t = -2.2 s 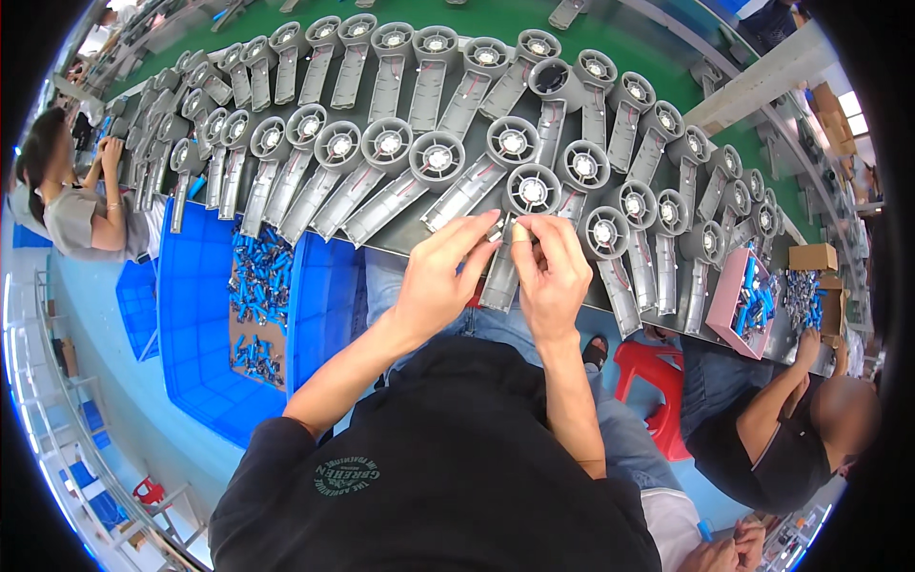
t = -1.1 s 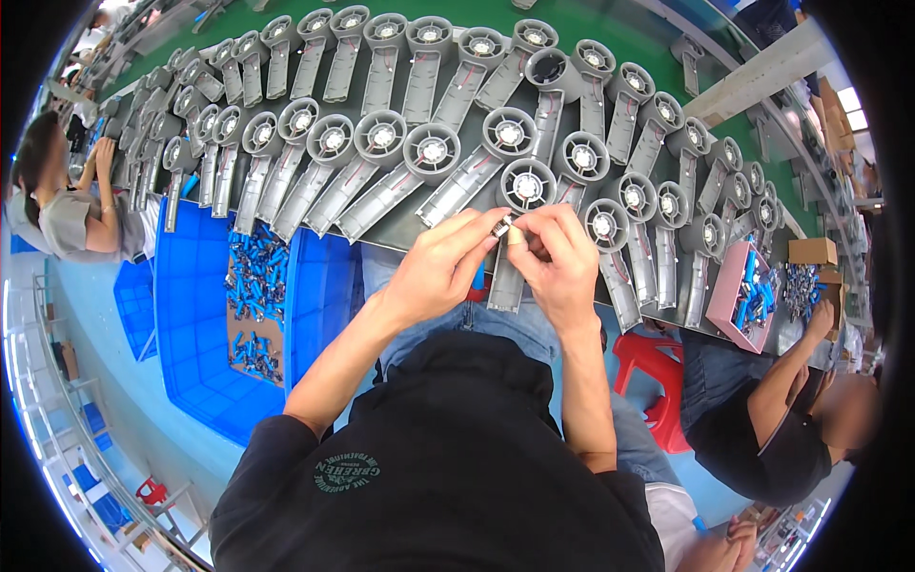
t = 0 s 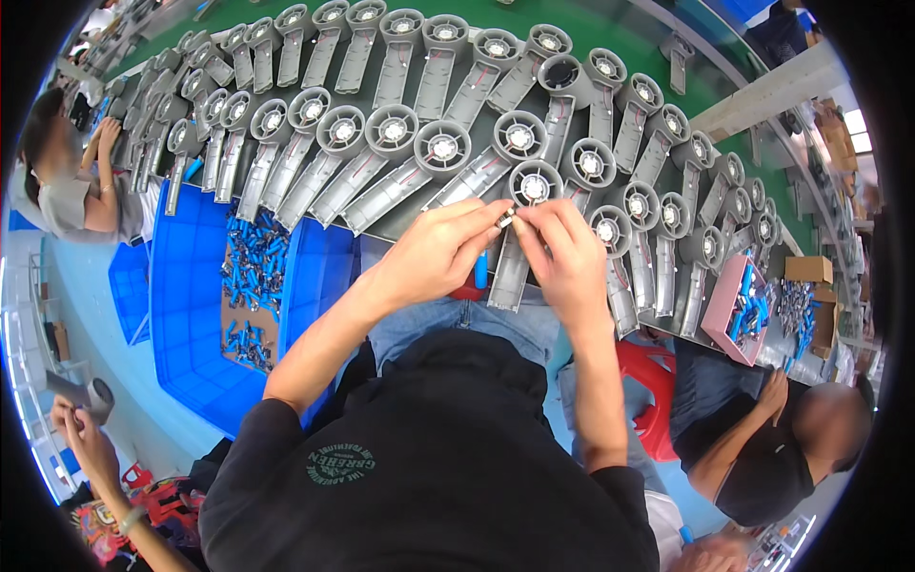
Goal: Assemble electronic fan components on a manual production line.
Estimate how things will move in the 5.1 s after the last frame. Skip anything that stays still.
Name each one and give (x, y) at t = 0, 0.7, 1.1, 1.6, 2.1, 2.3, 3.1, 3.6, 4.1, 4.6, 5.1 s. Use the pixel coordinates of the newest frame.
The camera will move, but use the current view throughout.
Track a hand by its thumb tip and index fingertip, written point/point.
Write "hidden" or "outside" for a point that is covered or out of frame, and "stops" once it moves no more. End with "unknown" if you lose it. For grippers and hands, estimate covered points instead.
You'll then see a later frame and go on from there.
gray fan housing: (520, 232) outside outside outside outside outside outside outside hidden hidden hidden
gray fan housing: hidden outside outside outside outside (548, 109) (539, 217) stops
blue battery with circuit board: (486, 256) (458, 14) outside outside outside outside outside outside hidden hidden hidden
blue battery with circuit board: hidden hidden hidden hidden hidden (745, 289) (763, 274) (569, 246) (450, 229) (490, 226) (478, 226)
left hand: (487, 236)/(508, 207) outside outside outside outside (426, 156)/(435, 135) (519, 296)/(523, 254) (533, 223)/(549, 195) (522, 261)/(540, 243) (521, 229)/(519, 224) (508, 222)/(507, 220)
right hand: (515, 230)/(529, 221) (519, 23)/(536, 56) outside/(468, 3) (531, 7)/(551, 16) (700, 197)/(696, 213) (753, 292)/(752, 301) (771, 291)/(756, 274) (592, 280)/(586, 258) (574, 255)/(576, 243) (523, 232)/(536, 220) (524, 229)/(529, 217)

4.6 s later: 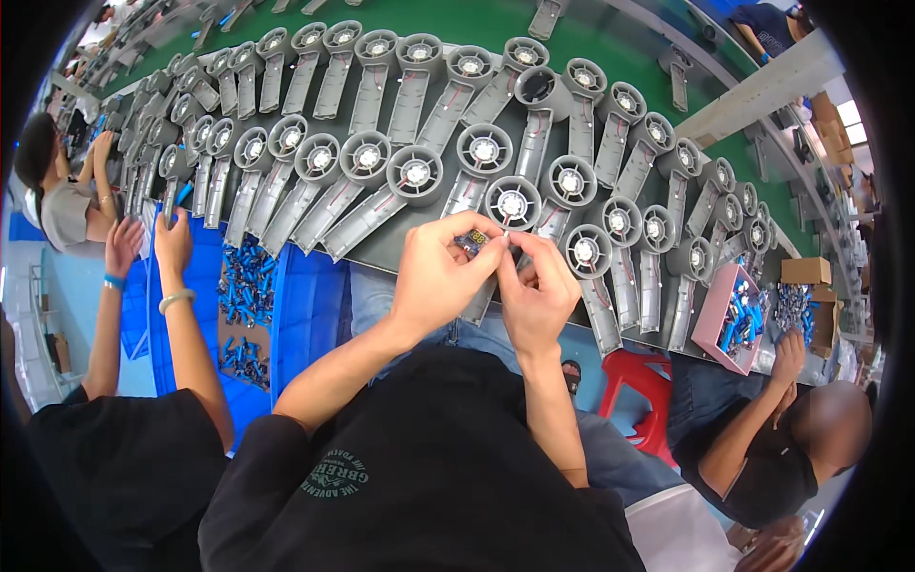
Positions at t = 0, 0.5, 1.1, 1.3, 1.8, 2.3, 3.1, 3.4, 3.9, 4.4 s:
gray fan housing: (502, 233) (502, 233) (502, 233) (502, 233) (502, 233) (502, 233) (502, 233) (496, 253) outside outside
blue battery with circuit board: (469, 243) (455, 243) (477, 239) (479, 243) (477, 245) (471, 250) (470, 251) (402, 99) outside outside
left hand: (497, 246)/(496, 240) (484, 239)/(484, 237) (462, 249)/(480, 221) (467, 255)/(484, 225) (469, 262)/(485, 229) (463, 262)/(481, 230) (469, 253)/(489, 226) (486, 260)/(504, 229) outside (237, 0)/(232, 7)
right hand: (501, 249)/(512, 236) (502, 245)/(505, 233) (500, 250)/(502, 242) (497, 250)/(495, 244) (498, 250)/(491, 244) (492, 252)/(497, 243) (497, 246)/(507, 240) (511, 316)/(511, 321) (409, 4)/(424, 26) outside/(407, 15)

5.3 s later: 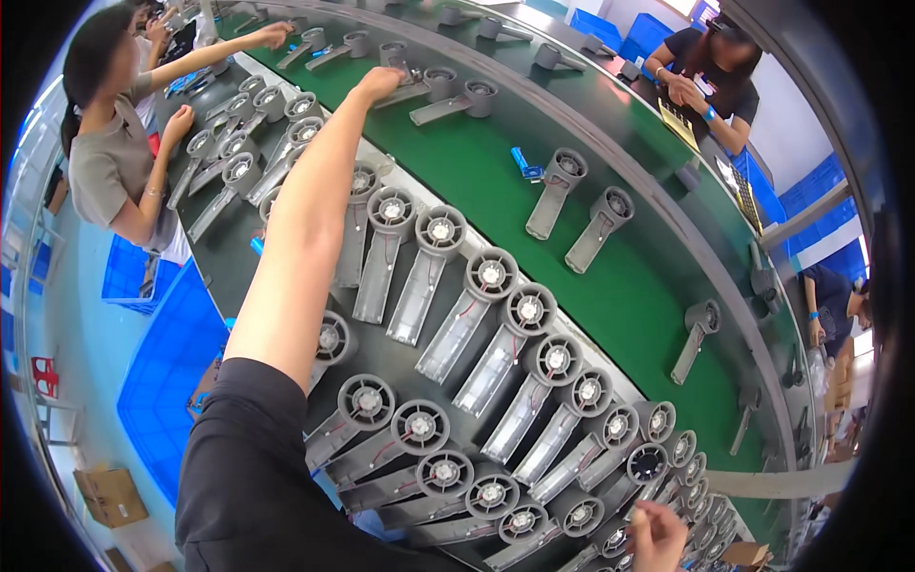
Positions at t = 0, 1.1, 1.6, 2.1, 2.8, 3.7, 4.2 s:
gray fan housing: (395, 63) (686, 321) (708, 512) (579, 570) (526, 553) (530, 571) (530, 571)
gray fan housing: (417, 87) (403, 76) (284, 154) (167, 280) hidden hidden (218, 285)
left hand: (401, 74)/(402, 74) (404, 101)/(403, 87) (363, 85)/(376, 50) (191, 292)/(185, 264) (523, 551)/(551, 542) outside outside
right hand: (637, 511)/(637, 506) (682, 323)/(663, 333) (685, 537)/(690, 521) outside outside outside outside

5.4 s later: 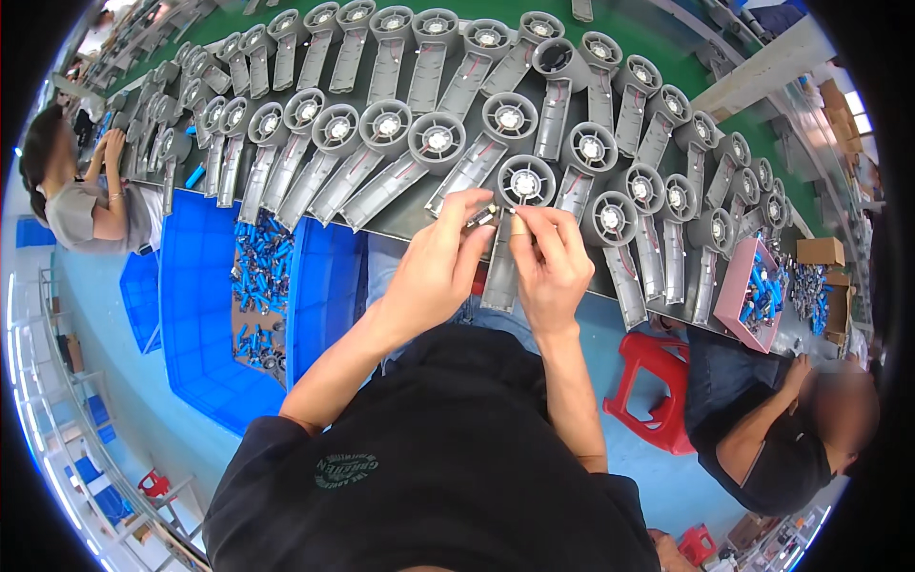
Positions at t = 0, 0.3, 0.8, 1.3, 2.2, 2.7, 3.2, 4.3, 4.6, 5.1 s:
gray fan housing: (515, 226) (515, 226) (515, 226) (515, 226) (518, 220) outside outside stops
gray fan housing: hidden hidden hidden hidden hidden hidden hidden (485, 190) (501, 198) (536, 207)
blue battery with circuit board: (482, 219) (494, 224) (487, 250) (482, 256) (446, 49) outside outside stops
blue battery with circuit board: hidden hidden hidden hidden hidden hidden hidden (760, 286) (768, 253) (749, 265)
left hand: (483, 231)/(492, 195) (490, 239)/(497, 202) (484, 241)/(502, 207) (481, 241)/(498, 212) (489, 249)/(502, 217) outside outside (423, 277)/(445, 235) (467, 270)/(484, 237) (517, 279)/(523, 235)
right hand: (516, 223)/(521, 210) (512, 226)/(517, 215) (512, 228)/(518, 216) (510, 228)/(516, 220) (513, 290)/(516, 294) outside/(496, 22) outside (770, 285)/(778, 287) (767, 238)/(779, 237) (752, 265)/(788, 250)

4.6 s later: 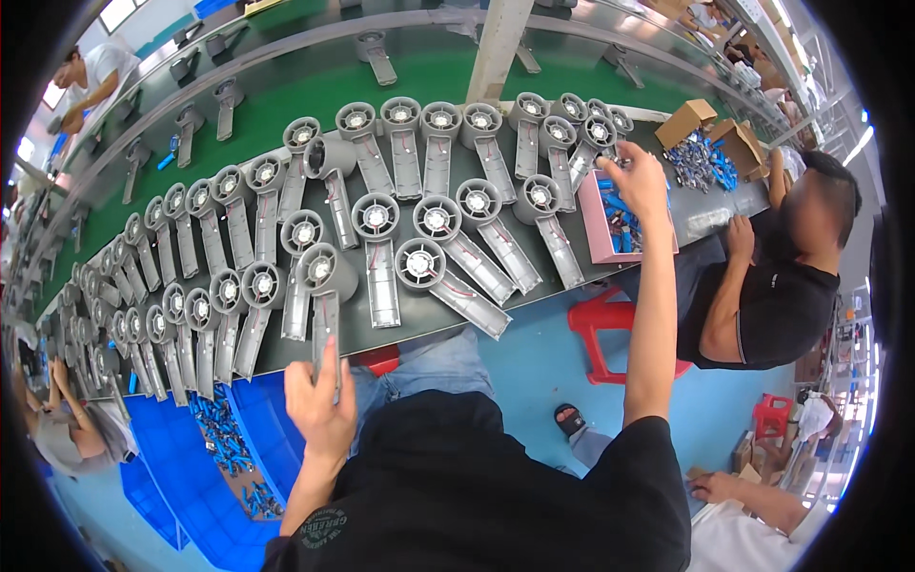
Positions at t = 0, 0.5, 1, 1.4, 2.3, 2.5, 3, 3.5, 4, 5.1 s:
gray fan housing: (325, 303) (337, 302) (321, 322) stops
blue battery with circuit board: (618, 169) (543, 221) (298, 337) (337, 337) (329, 327) (325, 320) (335, 317) stops
left hand: (341, 367)/(332, 339) (366, 359)/(342, 328) (309, 349)/(303, 329) (350, 335)/(341, 327) (339, 324)/(332, 310) (328, 332)/(327, 303) (334, 334)/(329, 298) (332, 334)/(329, 306) (326, 333)/(327, 308) (329, 340)/(328, 312)
right hand: (607, 158)/(620, 147) (561, 213)/(590, 171) (381, 309)/(374, 290) (358, 313)/(359, 291) (354, 310)/(344, 301) (353, 311)/(346, 301) (352, 312)/(346, 302) (354, 314)/(348, 304) (348, 316)/(345, 307) (356, 318)/(356, 309)

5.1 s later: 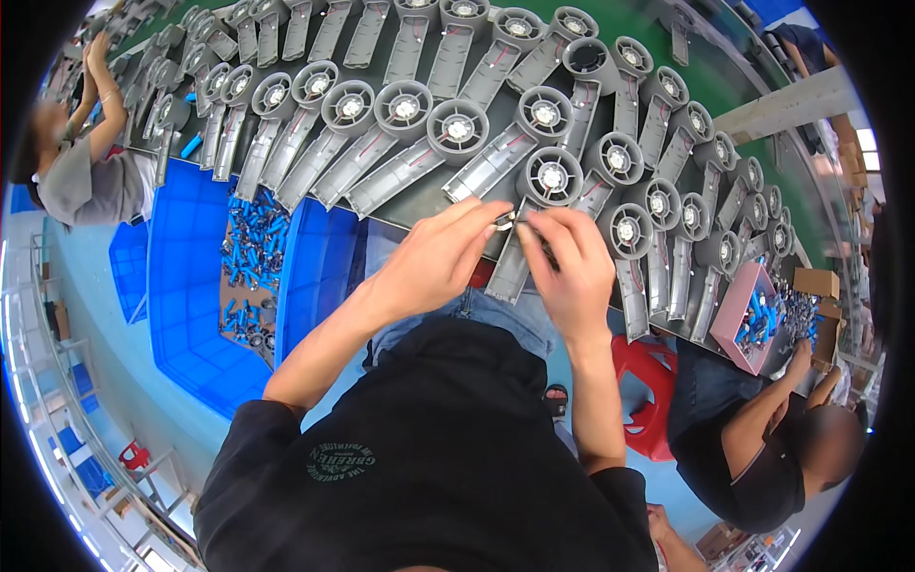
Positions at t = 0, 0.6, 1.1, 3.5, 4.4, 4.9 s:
gray fan housing: (530, 223) (618, 16) outside outside stops
blue battery with circuit board: (503, 222) (567, 7) outside stops
left hand: (484, 232)/(504, 204) outside outside (137, 166)/(130, 154) (487, 236)/(505, 228) (503, 244)/(524, 235)
right hand: (528, 231)/(538, 224) (619, 94)/(622, 134) (585, 4)/(605, 28) (510, 287)/(519, 275) (789, 342)/(794, 337) (809, 340)/(816, 330)

